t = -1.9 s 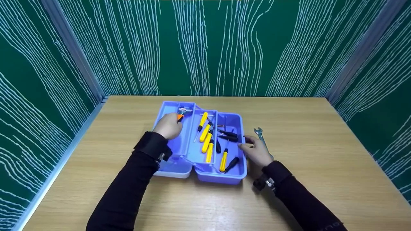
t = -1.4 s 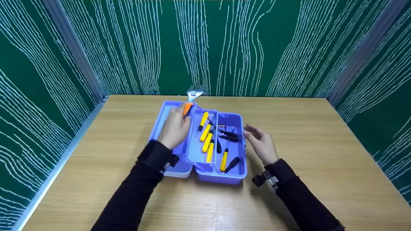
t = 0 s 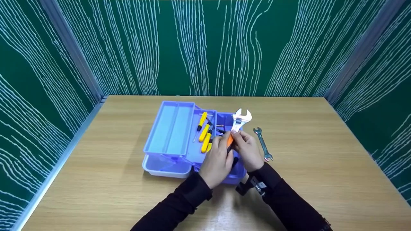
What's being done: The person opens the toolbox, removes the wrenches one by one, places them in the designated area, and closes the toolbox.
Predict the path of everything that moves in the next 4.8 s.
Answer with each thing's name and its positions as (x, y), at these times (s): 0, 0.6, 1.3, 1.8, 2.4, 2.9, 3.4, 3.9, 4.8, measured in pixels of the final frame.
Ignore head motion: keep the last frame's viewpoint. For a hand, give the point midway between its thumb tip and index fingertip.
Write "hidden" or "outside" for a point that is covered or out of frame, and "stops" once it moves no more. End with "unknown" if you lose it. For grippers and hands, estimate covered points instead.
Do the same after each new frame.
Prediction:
adjustable wrench with orange handle: (232, 137) (244, 137) (279, 131) (297, 133) (298, 137) (294, 141) (293, 142) (291, 144) (291, 146)
left hand: (239, 139) (233, 138) (174, 122) (159, 127) stops
right hand: (239, 133) (253, 129) (284, 122) (301, 124) (301, 131) (298, 136) (298, 137) (295, 140) (297, 136)

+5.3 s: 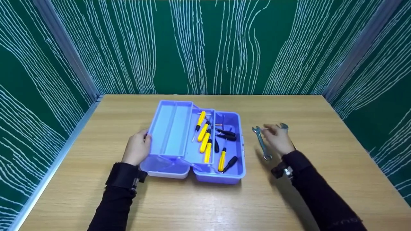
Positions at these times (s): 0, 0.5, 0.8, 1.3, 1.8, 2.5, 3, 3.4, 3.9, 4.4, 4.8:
purple toolbox with white lid: (195, 142) (195, 142) (195, 142) (195, 142) (195, 142) (194, 142) (195, 141) (197, 138) (203, 137) (212, 137) (215, 137)
left hand: (159, 130) (159, 130) (159, 130) (155, 132) (152, 148) (157, 150) (156, 141) (158, 130) (173, 122) (197, 121) (218, 126)
right hand: (272, 125) (250, 137) stops

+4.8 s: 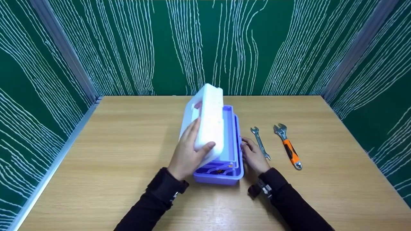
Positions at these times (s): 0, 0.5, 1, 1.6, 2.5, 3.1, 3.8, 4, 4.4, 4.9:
left hand: (215, 127) (243, 142) (251, 151) stops
right hand: (248, 139) (249, 139) (249, 139) (250, 139) (250, 142) (260, 138) (254, 133) (251, 133) (249, 133) (249, 136)

